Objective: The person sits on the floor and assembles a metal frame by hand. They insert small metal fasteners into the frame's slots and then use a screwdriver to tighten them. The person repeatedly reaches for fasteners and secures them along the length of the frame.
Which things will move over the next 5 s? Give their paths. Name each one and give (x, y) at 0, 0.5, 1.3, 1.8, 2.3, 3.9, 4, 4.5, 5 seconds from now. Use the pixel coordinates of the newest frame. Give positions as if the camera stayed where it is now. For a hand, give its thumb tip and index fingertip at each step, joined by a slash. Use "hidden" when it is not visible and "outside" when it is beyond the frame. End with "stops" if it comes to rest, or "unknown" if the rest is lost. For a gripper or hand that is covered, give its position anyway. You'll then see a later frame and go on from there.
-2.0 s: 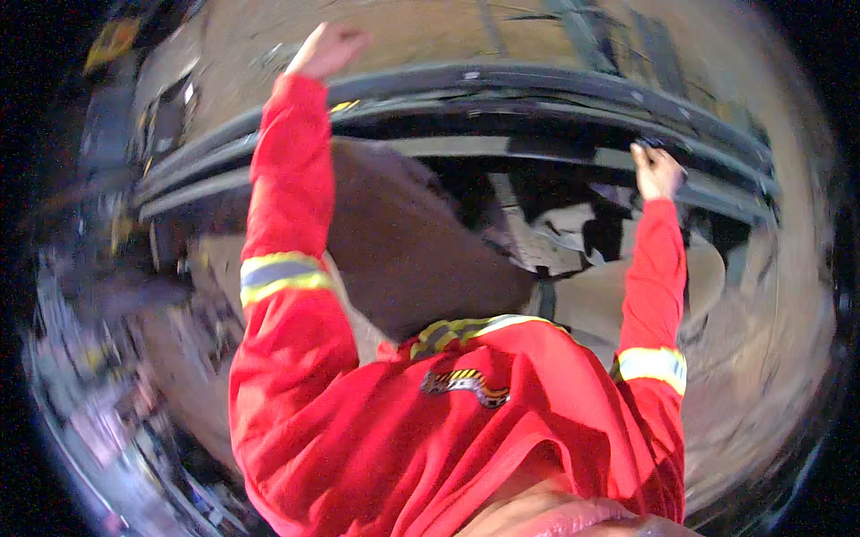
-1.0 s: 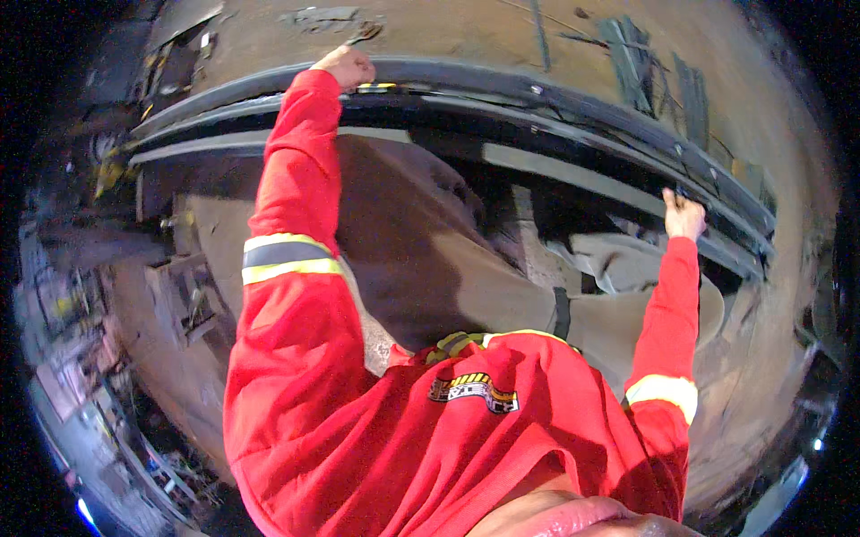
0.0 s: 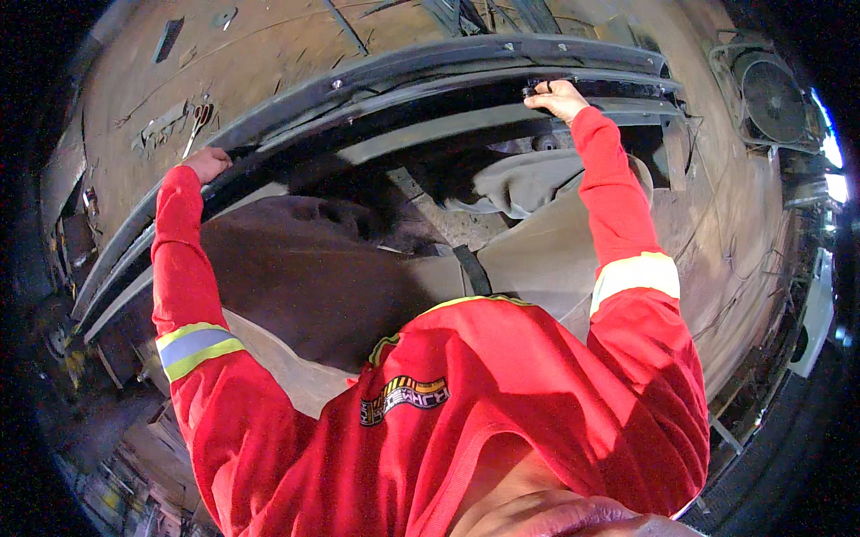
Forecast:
yellow and black screwdriver: (234, 156) (228, 157) (469, 106) (472, 108) (470, 109) (558, 79) (591, 77) (556, 73) (510, 70)
left hand: (226, 165)/(227, 163) (210, 155)/(207, 156) (459, 114)/(448, 102) (459, 115)/(449, 104) (456, 117)/(448, 105) (548, 91)/(556, 71) (579, 87)/(583, 67) (589, 98)/(590, 90) (488, 85)/(496, 68)
right hand: (525, 98)/(529, 96) (518, 103)/(526, 92) (504, 102)/(514, 89) (506, 102)/(517, 88) (505, 103)/(516, 88) (501, 99)/(512, 92) (500, 98)/(512, 91) (505, 100)/(514, 97) (507, 94)/(511, 98)

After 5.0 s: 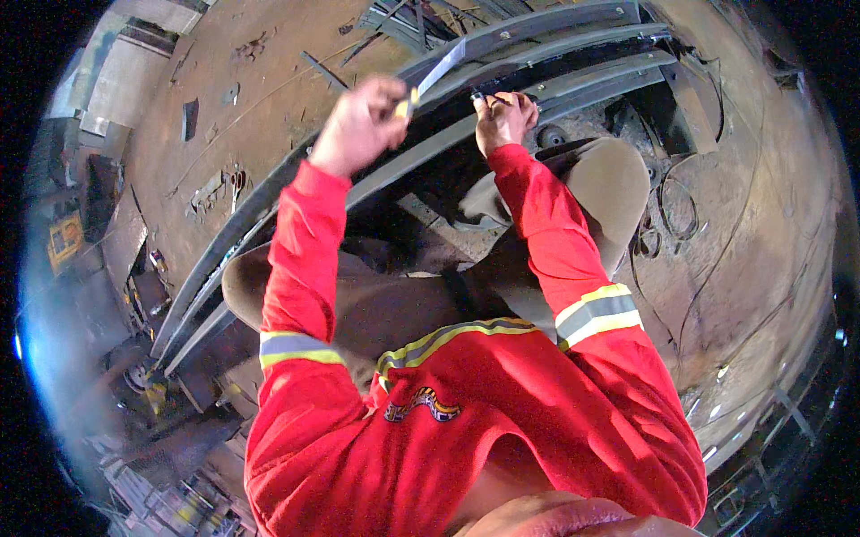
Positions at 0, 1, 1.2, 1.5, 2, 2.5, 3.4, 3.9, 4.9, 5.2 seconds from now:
yellow and black screwdriver: (417, 95) (431, 135) (431, 134) (438, 124) (499, 63) (470, 94) (431, 139) (437, 131) (537, 43) (586, 10)
left hand: (413, 115)/(417, 94) (424, 148)/(427, 127) (425, 145)/(430, 124) (433, 136)/(437, 117) (502, 76)/(500, 50) (566, 71)/(561, 68) (429, 148)/(423, 138) (434, 140)/(429, 128) (567, 72)/(566, 67) (562, 16)/outside

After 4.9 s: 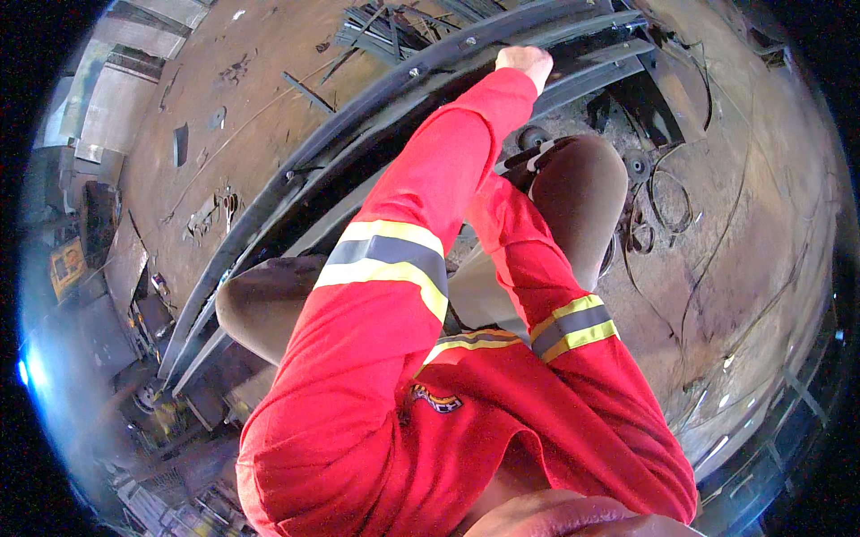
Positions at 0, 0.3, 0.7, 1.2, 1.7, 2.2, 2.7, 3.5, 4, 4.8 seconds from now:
yellow and black screwdriver: (487, 48) (530, 5) (395, 160) (405, 153) (464, 121) (514, 98) (476, 115) (406, 152) (406, 155) (406, 144)
left hand: (535, 71)/(533, 67) (506, 16)/outside (393, 175)/(385, 162) (402, 163)/(396, 152) (431, 125)/(421, 98) (551, 98)/(550, 100) (554, 29)/(552, 0) (402, 163)/(396, 154) (403, 165)/(396, 159) (403, 153)/(395, 130)
right hand: (439, 122)/(447, 110) (445, 118)/(454, 108) (459, 118)/(465, 107) (467, 124)/(473, 110) (468, 132)/(476, 116) (464, 130)/(471, 120) (457, 123)/(464, 119) (465, 116)/(474, 117) (464, 117)/(473, 118) (470, 119)/(479, 119)

